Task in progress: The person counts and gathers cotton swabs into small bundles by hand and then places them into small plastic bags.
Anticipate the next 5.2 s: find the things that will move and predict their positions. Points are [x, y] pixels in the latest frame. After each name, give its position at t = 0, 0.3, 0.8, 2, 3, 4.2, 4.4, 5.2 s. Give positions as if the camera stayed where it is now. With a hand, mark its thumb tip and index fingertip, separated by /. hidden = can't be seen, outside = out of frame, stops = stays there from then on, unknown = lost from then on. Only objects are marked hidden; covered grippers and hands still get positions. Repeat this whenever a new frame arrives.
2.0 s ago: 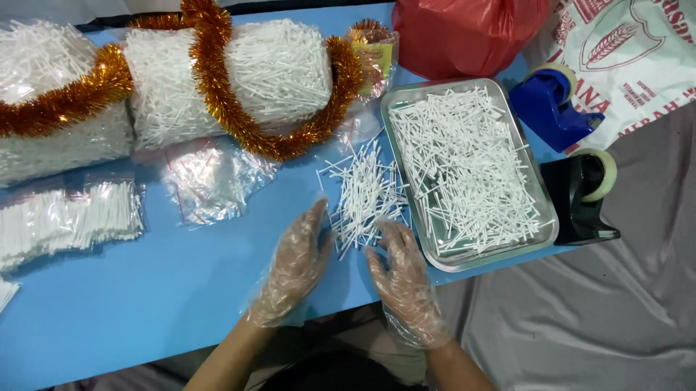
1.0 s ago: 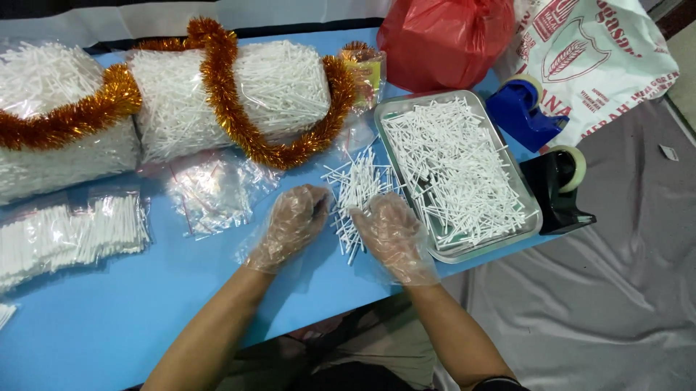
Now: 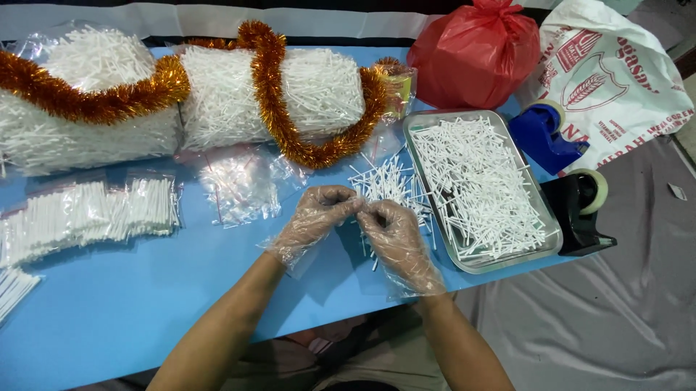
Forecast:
small bunch of white cotton swabs: [362, 204] [360, 203] [342, 193] [339, 184] [353, 185] [338, 178] [339, 179] [343, 194]
left hand: [367, 196]/[366, 198] [367, 197]/[365, 200] [349, 186]/[347, 193] [344, 177]/[346, 186] [360, 184]/[359, 184] [346, 174]/[345, 183] [344, 174]/[344, 182] [348, 189]/[347, 199]
right hand: [354, 210]/[358, 221] [353, 216]/[356, 226] [374, 213]/[383, 218] [368, 184]/[371, 192] [352, 194]/[356, 201] [344, 216]/[349, 219] [350, 207]/[352, 210] [352, 195]/[351, 196]

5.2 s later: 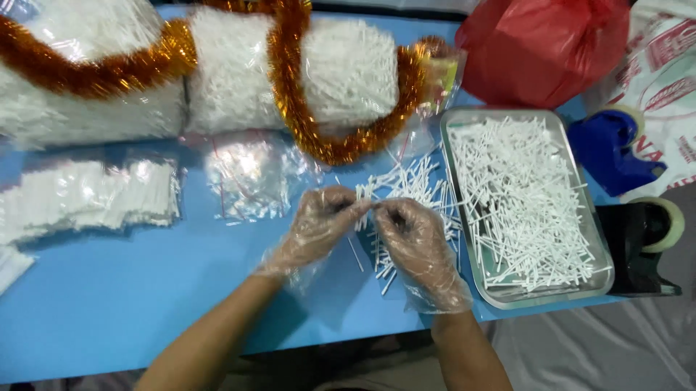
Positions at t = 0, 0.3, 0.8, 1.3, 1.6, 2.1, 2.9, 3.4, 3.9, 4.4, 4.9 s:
small bunch of white cotton swabs: [362, 206] [293, 243] [262, 258] stops
single white cotton swab: [356, 253] [356, 253] [356, 253] [356, 253] [356, 253] [356, 253] [329, 245] [298, 244] [278, 246] [277, 258] [277, 258]
single white cotton swab: [340, 184] [340, 184] [340, 184] [340, 184] [340, 184] [340, 184] [334, 237] [304, 240] [283, 243] [280, 250] [280, 250]
left hand: [369, 201]/[366, 211] [295, 249]/[293, 254] [249, 267]/[238, 258] [258, 287]/[244, 282] [260, 299]/[247, 286] [315, 308]/[312, 297] [260, 293]/[257, 283] [246, 282]/[240, 275] [245, 284]/[241, 273] [244, 283]/[246, 277] [396, 290]/[387, 275]
right hand: [372, 211]/[370, 210] [340, 249]/[338, 243] [298, 277]/[301, 266] [284, 267]/[280, 249] [327, 264]/[333, 255] [346, 242]/[352, 255] [344, 262]/[354, 265] [299, 263]/[311, 273] [271, 270]/[285, 277] [320, 291]/[318, 282] [445, 285]/[439, 285]

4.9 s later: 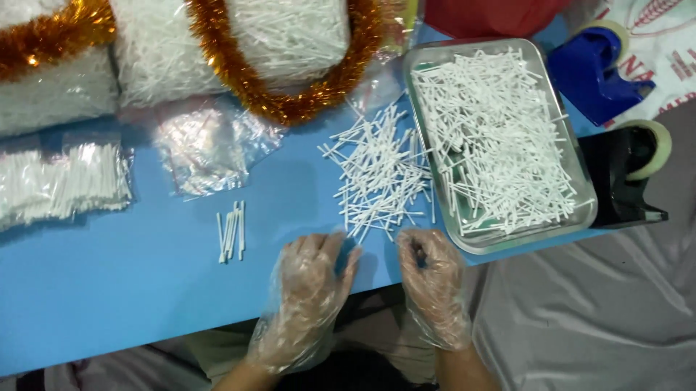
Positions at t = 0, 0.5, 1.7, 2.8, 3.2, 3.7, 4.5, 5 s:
small bunch of white cotton swabs: hidden hidden [354, 190] [344, 182] [340, 186] [339, 188] [337, 191] [337, 197]
left hand: [356, 249]/[345, 235] [376, 214]/[370, 222] [350, 190]/[352, 204] [343, 188]/[343, 209] [343, 191]/[341, 212] [339, 192]/[341, 213] [338, 192]/[329, 226] [339, 196]/[327, 228]
right hand: [406, 237]/[400, 239] [414, 234]/[410, 235] [377, 207]/[381, 199] [368, 163]/[363, 148] [350, 173]/[343, 161] [354, 177]/[341, 156] [340, 169]/[343, 185] [338, 182]/[332, 185]

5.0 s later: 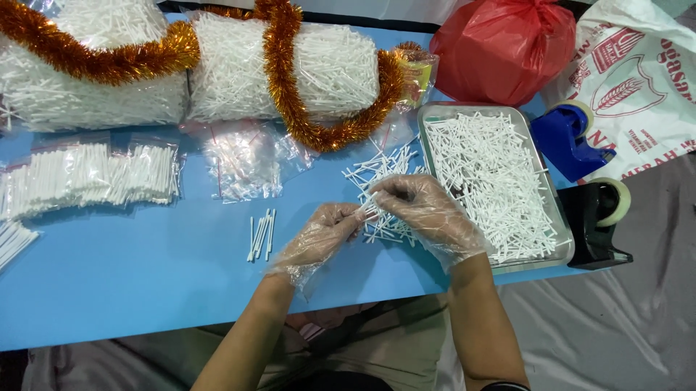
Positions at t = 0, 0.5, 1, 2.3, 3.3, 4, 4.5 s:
small bunch of white cotton swabs: [369, 206] [370, 208] [374, 220] [342, 191] [325, 186] [328, 199] [331, 200]
left hand: [368, 207]/[356, 233] [368, 210]/[357, 235] [370, 218]/[364, 242] [344, 194]/[359, 197] [333, 189]/[350, 196] [340, 196]/[347, 200] [341, 205]/[347, 207]
right hand: [374, 192]/[367, 195] [378, 198]/[377, 207] [385, 212]/[400, 225] [336, 214]/[337, 225] [330, 210]/[333, 210] [332, 217]/[326, 230] [330, 216]/[327, 241]

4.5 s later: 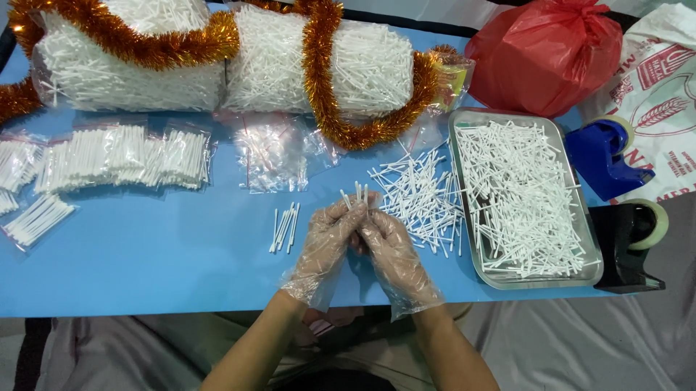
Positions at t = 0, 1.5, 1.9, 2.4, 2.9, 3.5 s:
small bunch of white cotton swabs: [358, 199] [360, 206] [360, 209] [320, 213] [296, 225] [295, 227]
left hand: [367, 205]/[373, 207] [370, 206]/[371, 231] [335, 218]/[335, 198] [266, 240]/[260, 230] [279, 246]/[271, 232] [297, 252]/[276, 225]
right hand: [356, 215]/[351, 240] [362, 219]/[354, 247] [361, 218]/[352, 239] [323, 237]/[332, 236] [295, 240]/[300, 227] [308, 249]/[307, 239]

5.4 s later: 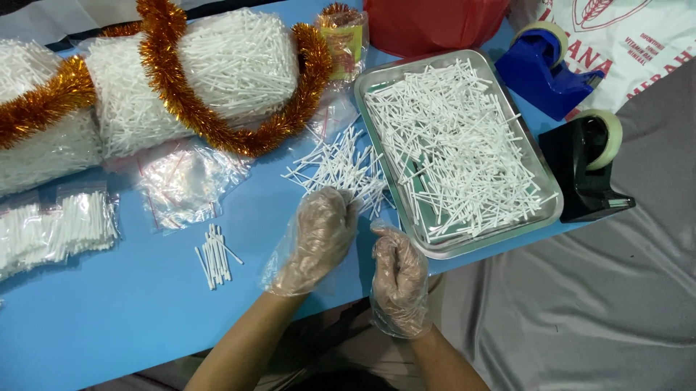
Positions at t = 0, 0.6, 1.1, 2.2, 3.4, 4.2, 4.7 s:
small bunch of white cotton swabs: [355, 202] [313, 223] [276, 240] [260, 230] [241, 234] [233, 237] [225, 241]
left hand: [355, 202]/[350, 215] [322, 211]/[330, 226] [286, 238]/[295, 260] [266, 235]/[283, 247] [236, 241]/[259, 241] [228, 247]/[249, 251] [221, 245]/[239, 266]
right hand: [387, 244]/[375, 228] [371, 239]/[361, 228] [286, 228]/[266, 211] [300, 236]/[304, 233] [233, 240]/[243, 246] [232, 242]/[242, 252] [221, 245]/[232, 253]

